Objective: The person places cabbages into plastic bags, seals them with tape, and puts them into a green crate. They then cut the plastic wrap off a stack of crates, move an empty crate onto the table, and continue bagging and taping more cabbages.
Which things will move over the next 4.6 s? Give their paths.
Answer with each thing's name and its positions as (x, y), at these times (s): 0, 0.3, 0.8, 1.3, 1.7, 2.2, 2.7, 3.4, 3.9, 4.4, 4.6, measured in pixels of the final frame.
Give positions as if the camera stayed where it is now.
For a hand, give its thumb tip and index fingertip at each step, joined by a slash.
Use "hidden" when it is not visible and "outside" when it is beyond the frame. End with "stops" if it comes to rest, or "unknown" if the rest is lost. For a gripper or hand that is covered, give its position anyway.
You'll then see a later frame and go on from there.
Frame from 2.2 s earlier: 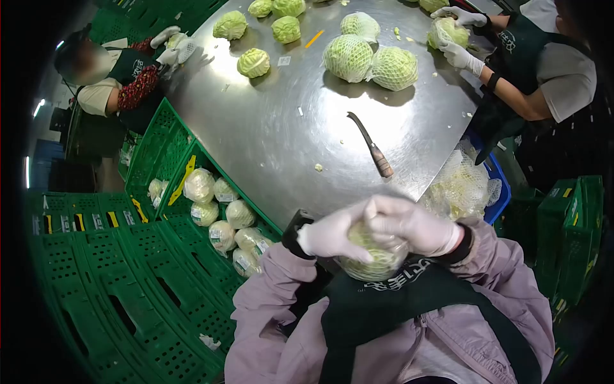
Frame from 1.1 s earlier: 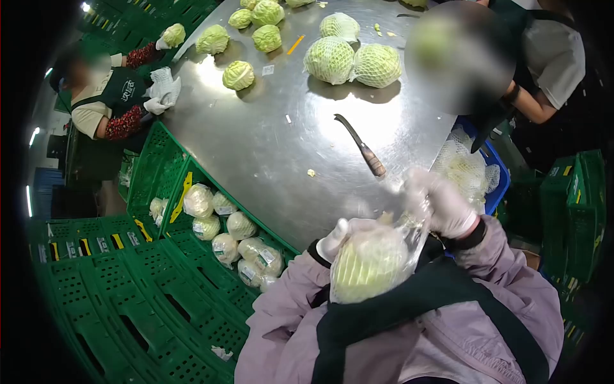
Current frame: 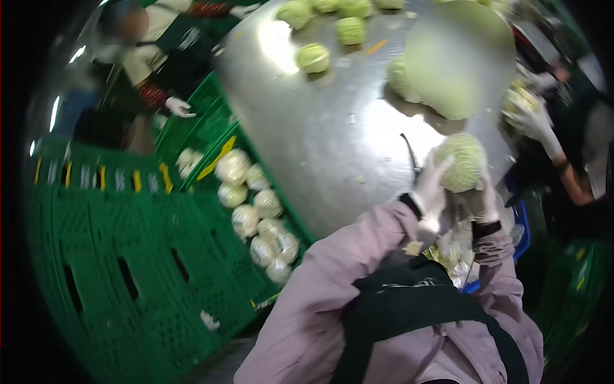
large cabbage in foam net: (460, 162) (450, 119) (451, 106) stops
pale cabbage in foam net: (257, 177) (257, 177) (257, 177) (257, 177) (267, 203) (269, 210) (299, 238) (404, 243) (403, 235) (401, 241) (406, 238)
clear plastic bag with label: (257, 177) (257, 177) (257, 177) (257, 177) (268, 202) (269, 208) (300, 241) (403, 245) (402, 236) (401, 241) (407, 240)
left hand: (450, 162)/(450, 149) (337, 194)/(322, 176) (256, 222)/(246, 223) (278, 199)/(258, 192) (248, 217)/(252, 216) (254, 205)/(268, 201) (270, 245)/(301, 201) (383, 246)/(386, 243) (379, 232)/(389, 230) (396, 239)/(398, 237) (397, 254)/(397, 229)
right hand: (483, 169)/(461, 160) (468, 126)/(457, 121) (491, 211)/(482, 210) (470, 247)/(473, 234) (479, 240)/(477, 237) (454, 239)/(451, 233) (396, 241)/(392, 221) (410, 254)/(419, 229) (408, 239)/(407, 238) (399, 249)/(400, 235) (408, 235)/(409, 231)

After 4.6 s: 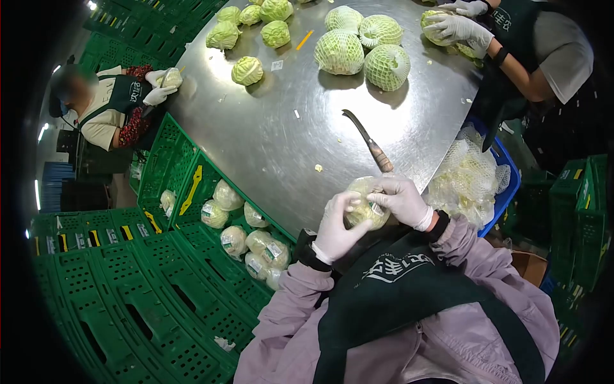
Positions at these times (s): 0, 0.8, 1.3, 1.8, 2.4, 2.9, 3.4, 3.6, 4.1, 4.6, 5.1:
pale cabbage in foam net: (366, 203) (385, 223) (377, 221) (388, 211) (383, 250) (407, 230) (419, 238) (423, 251) (435, 223) (410, 109) (389, 62)
clear plastic bag with label: (368, 204) (385, 214) (382, 211) (376, 200) (392, 209) (354, 188) (325, 211) (356, 207) (392, 234) (316, 210) (365, 207)
left hand: (368, 222)/(358, 198) (386, 249)/(374, 252) (359, 213)/(347, 186) (388, 212)/(380, 186) (377, 210)/(401, 219) (340, 192)/(358, 183) (283, 187)/(283, 184) (353, 203)/(359, 197) (404, 240)/(410, 238) (311, 229)/(319, 228) (382, 213)/(383, 205)
right hand: (371, 201)/(372, 197) (389, 177)/(389, 192) (387, 179)/(385, 192) (404, 217)/(409, 185) (411, 149)/(412, 161) (410, 192)/(384, 205) (415, 194)/(387, 209) (426, 204)/(397, 223) (448, 189)/(417, 196) (439, 98)/(412, 97) (398, 63)/(414, 75)

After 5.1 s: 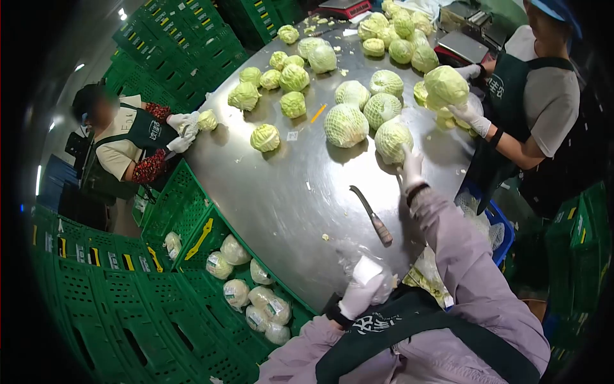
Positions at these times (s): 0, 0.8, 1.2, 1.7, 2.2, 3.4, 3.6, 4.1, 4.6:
round cabbage in foam net: (261, 272) (261, 272) (256, 268) (288, 271) (355, 272) (366, 288) (371, 291) (369, 290) (372, 317)
clear plastic bag with label: (261, 272) (261, 272) (256, 268) (289, 272) (352, 275) (367, 277) (374, 279) (381, 285) (378, 295)
left hand: (381, 278)/(383, 272) (257, 281)/(267, 286) (251, 267)/(255, 272) (265, 281)/(285, 265) (359, 290)/(340, 273) (346, 268)/(347, 280) (342, 273)/(343, 286) (341, 287)/(334, 283) (345, 272)/(375, 276)
right hand: (401, 144)/(415, 152) (477, 238)/(483, 226) (451, 243)/(453, 228) (353, 265)/(344, 250) (375, 262)/(376, 261) (381, 272)/(387, 256) (397, 254)/(399, 253) (401, 259)/(402, 263) (423, 268)/(421, 273)

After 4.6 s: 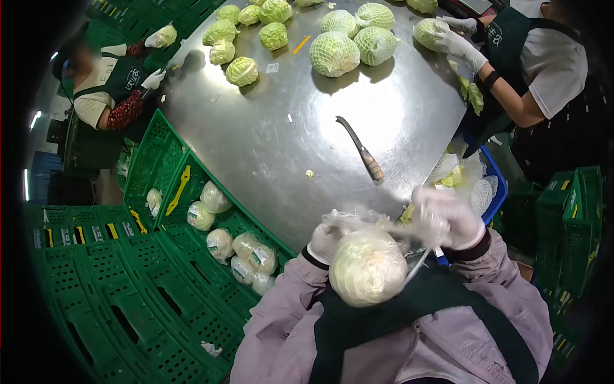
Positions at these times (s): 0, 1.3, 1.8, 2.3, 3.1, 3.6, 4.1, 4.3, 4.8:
round cabbage in foam net: (367, 268) (368, 247) (388, 235) (486, 263) (406, 111) (263, 92) stops
clear plastic bag with label: (374, 240) (377, 210) (389, 210) (342, 233) (275, 286) (409, 230) hidden hidden hidden
left hand: (334, 213)/(368, 218) (341, 189)/(368, 199) (345, 182)/(369, 179) (275, 214)/(280, 225) (288, 309)/(279, 306) (409, 252)/(403, 224) (234, 257)/(234, 257) (247, 260)/(249, 261) (262, 244)/(240, 257)
right hand: (430, 208)/(427, 214) (424, 189)/(400, 193) (400, 201)/(374, 202) (504, 204)/(462, 211) (435, 99)/(409, 93) (412, 218)/(399, 209) (455, 197)/(457, 188) (429, 185)/(428, 174) (291, 129)/(285, 104)

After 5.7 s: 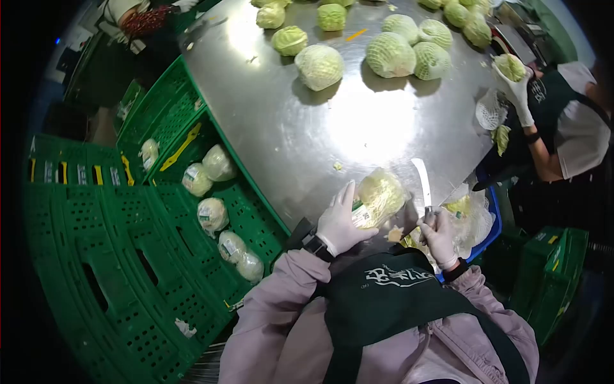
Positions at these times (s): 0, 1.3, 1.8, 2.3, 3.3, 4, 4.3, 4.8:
curved knife with wooden handle: (426, 197) (443, 154) stops
small green cabbage: (383, 189) (384, 192) (400, 203) (414, 197) (391, 189) (389, 201) (385, 197) (380, 199)
small yellowish cabbage: (368, 211) (364, 219) (374, 240) (377, 210) (368, 224) (361, 233) (369, 235) (380, 241)
clear plastic wrap with label: (376, 200) (372, 207) (385, 225) (397, 204) (381, 208) hidden hidden hidden
white foam net sleeve: (377, 199) (375, 203) (387, 221) (392, 203) (378, 207) (375, 217) (379, 218) (382, 217)
left hand: (374, 228)/(351, 182) (367, 235)/(344, 194) (369, 264)/(366, 203) (358, 215)/(356, 186) (353, 216)/(372, 211) (329, 228)/(358, 214) (340, 229)/(363, 216) (351, 250)/(369, 233)
right hand: (423, 226)/(428, 213) (389, 216)/(404, 175) (411, 198)/(390, 186) (433, 215)/(422, 170) (407, 203)/(396, 214) (421, 223)/(423, 224) (411, 221)/(406, 230) (399, 218)/(397, 220)

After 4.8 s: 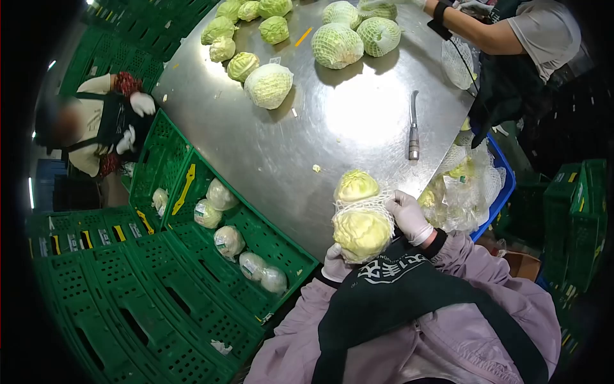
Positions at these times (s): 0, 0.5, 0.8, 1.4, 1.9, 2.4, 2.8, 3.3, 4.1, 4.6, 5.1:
small green cabbage: (357, 190) (355, 194) (343, 190) (348, 201) (328, 224) (405, 219) (405, 219) (405, 219) (405, 219) (397, 213) (430, 73)
small yellowish cabbage: (363, 231) (375, 230) (363, 233) (393, 216) (385, 197) (358, 213) (367, 208) (365, 230) (350, 251) (341, 222) (362, 146)
white foam net sleeve: (365, 206) (374, 212) (359, 212) (383, 188) (379, 169) (362, 176) (371, 154) (407, 177) (516, 180) (516, 193) (516, 193)
left hand: (337, 246)/(358, 225) (359, 250)/(358, 218) (349, 206)/(327, 174) (327, 206)/(353, 177) (300, 212)/(328, 190) (361, 218)/(361, 195) (337, 206)/(366, 180) (315, 201)/(373, 200) (320, 226)/(358, 218) (314, 213)/(341, 201) (333, 135)/(361, 130)
right hand: (384, 203)/(383, 205) (386, 188)/(381, 188) (361, 191)/(369, 181) (386, 163)/(375, 161) (403, 146)/(390, 143) (393, 170)/(369, 165) (407, 144)/(390, 136) (441, 157)/(436, 149) (515, 202)/(527, 194) (394, 228)/(397, 192) (444, 70)/(429, 68)

